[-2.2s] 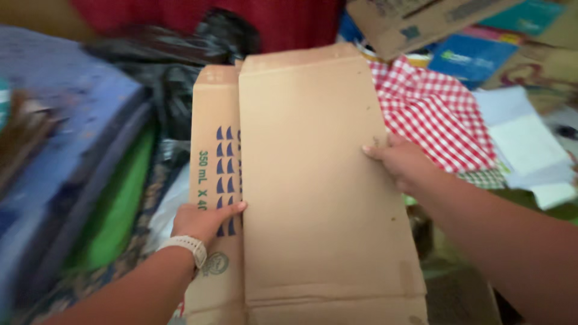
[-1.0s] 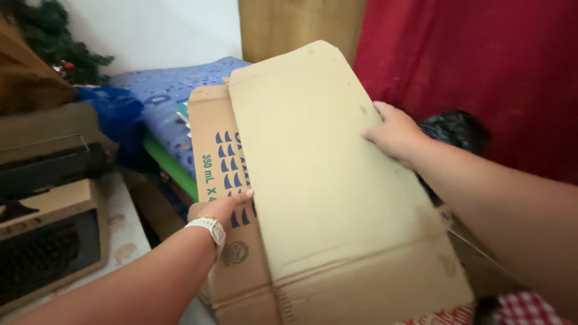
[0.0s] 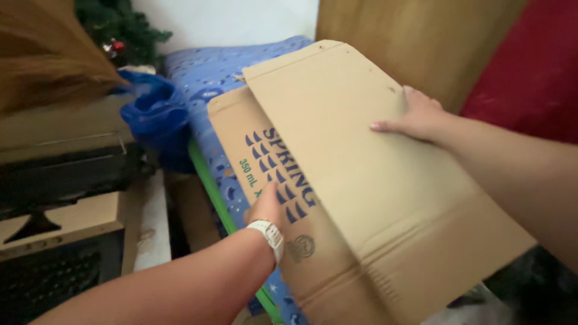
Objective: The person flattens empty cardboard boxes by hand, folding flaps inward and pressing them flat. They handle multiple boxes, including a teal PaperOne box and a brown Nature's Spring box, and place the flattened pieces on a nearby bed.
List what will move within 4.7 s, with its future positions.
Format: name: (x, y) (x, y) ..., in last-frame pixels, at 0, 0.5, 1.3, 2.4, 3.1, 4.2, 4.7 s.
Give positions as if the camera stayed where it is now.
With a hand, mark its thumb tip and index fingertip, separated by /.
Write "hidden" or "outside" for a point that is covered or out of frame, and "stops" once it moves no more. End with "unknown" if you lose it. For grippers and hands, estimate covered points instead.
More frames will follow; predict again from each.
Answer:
flattened brown Nature's Spring box: (352, 185) (319, 177) (332, 173) (313, 160) (313, 160) (301, 165) (302, 168)
left hand: (273, 182)/(271, 195) (278, 182)/(279, 193) (289, 208)/(292, 210) (286, 152)/(268, 125) (352, 141)/(346, 131) (332, 173)/(323, 136) (323, 170)/(321, 146)
right hand: (374, 129)/(404, 94) (319, 165)/(326, 136) (319, 189)/(322, 154) (394, 142)/(395, 136) (411, 135)/(407, 141) (397, 213)/(386, 213) (384, 227)/(412, 220)

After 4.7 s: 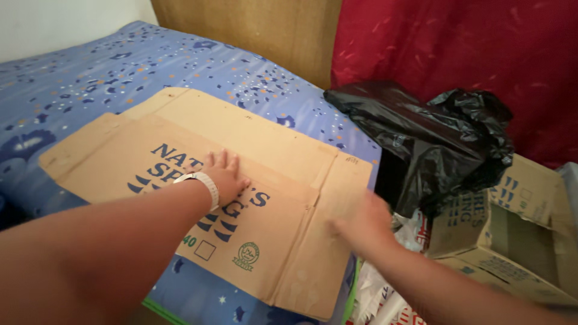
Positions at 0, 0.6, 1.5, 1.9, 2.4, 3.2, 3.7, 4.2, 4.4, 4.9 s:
flattened brown Nature's Spring box: (226, 190) (239, 176) (295, 139) (285, 141) (317, 128) (234, 232) (215, 235) (195, 232) stops
stack of flattened cartons with teal PaperOne box: (210, 261) (210, 261) (205, 186) (187, 196) (152, 206) (203, 175) (197, 164) (192, 159) stops
left hand: (250, 181)/(236, 154) (239, 162)/(229, 145) (214, 198)/(221, 197) (182, 214)/(180, 211) (84, 260)/(90, 252) (176, 196)/(167, 199) (187, 196)/(185, 202) (183, 188)/(142, 213) (168, 187)/(115, 206) (278, 185)/(253, 168)
right hand: (332, 216)/(352, 197) (340, 199)/(327, 197) (373, 171)/(364, 166) (371, 168)/(361, 163) (379, 153)/(371, 149) (324, 217)/(311, 212) (323, 217)/(314, 218) (342, 217)/(338, 219) (359, 215)/(357, 215) (452, 251)/(435, 250)

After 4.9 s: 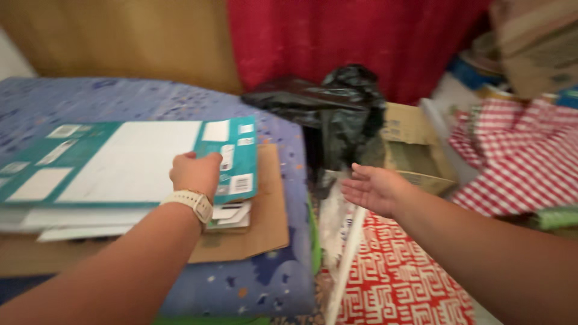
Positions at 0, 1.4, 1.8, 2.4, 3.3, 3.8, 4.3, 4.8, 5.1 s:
left hand: (215, 158)/(190, 155) outside outside outside outside outside outside outside outside
right hand: (356, 166)/(350, 174) outside outside outside outside outside outside outside outside

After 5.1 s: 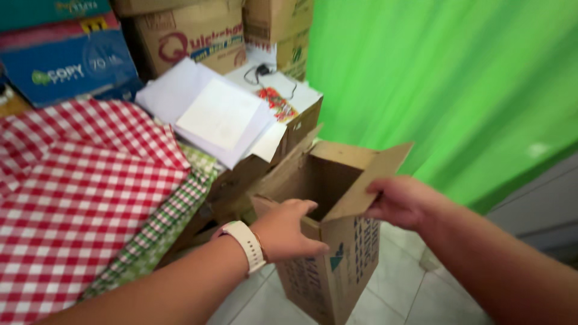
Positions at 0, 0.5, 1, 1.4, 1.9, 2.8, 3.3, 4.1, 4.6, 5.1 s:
brown Nature's Spring box with open flaps: (327, 226) (308, 190) (304, 208) (289, 267) outside outside outside outside outside outside
left hand: (325, 249)/(310, 202) (323, 235)/(313, 212) (388, 310)/(374, 254) outside/(342, 295) unknown
right hand: (367, 186)/(356, 182) (380, 143)/(353, 136) (399, 153)/(365, 154) (412, 204)/(359, 205) unknown

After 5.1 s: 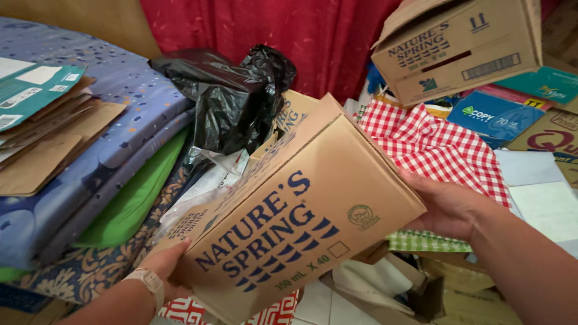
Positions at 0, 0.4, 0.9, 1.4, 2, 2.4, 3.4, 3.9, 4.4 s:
brown Nature's Spring box with open flaps: (294, 212) (290, 208) (287, 209) (266, 204) (270, 194) (259, 191) (266, 209) (271, 215) (267, 214)
left hand: (189, 240)/(197, 252) (196, 239)/(206, 257) (235, 208)/(248, 217) (205, 192)/(218, 196) (243, 177)/(233, 184) (264, 171)/(233, 151) (276, 176)/(260, 160) (282, 177)/(273, 174) (285, 175)/(266, 177)
right hand: (406, 166)/(383, 185) (388, 177)/(368, 186) (336, 203)/(330, 197) (304, 207)/(299, 194) (303, 191)/(304, 169) (287, 193)/(296, 175) (280, 197)/(307, 191) (281, 185)/(296, 177) (274, 181)/(328, 166)

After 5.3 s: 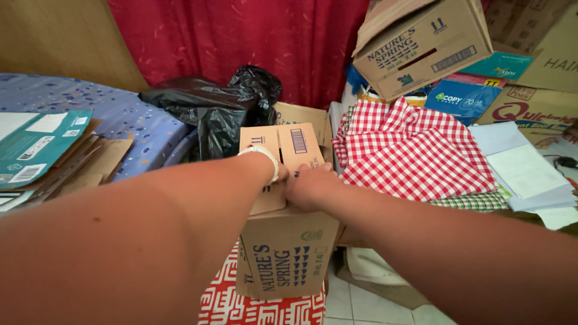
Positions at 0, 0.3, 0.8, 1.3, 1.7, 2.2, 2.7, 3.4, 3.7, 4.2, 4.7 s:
left hand: (278, 181)/(268, 177) (272, 184)/(267, 178) (266, 181)/(262, 177) (291, 203)/(287, 203) (285, 199)/(278, 201) (271, 178)/(276, 186) (285, 187)/(274, 191) (264, 160)/(256, 156) (268, 155)/(267, 156) (238, 162)/(247, 163) (230, 160)/(210, 157)
right hand: (282, 187)/(306, 169) (284, 197)/(307, 175) (305, 183)/(318, 166) (297, 188)/(314, 166) (299, 187)/(315, 162) (308, 190)/(326, 165) (300, 195)/(316, 167) (285, 209)/(303, 172) (292, 209)/(308, 175) (316, 203)/(332, 171) (308, 198)/(326, 168)

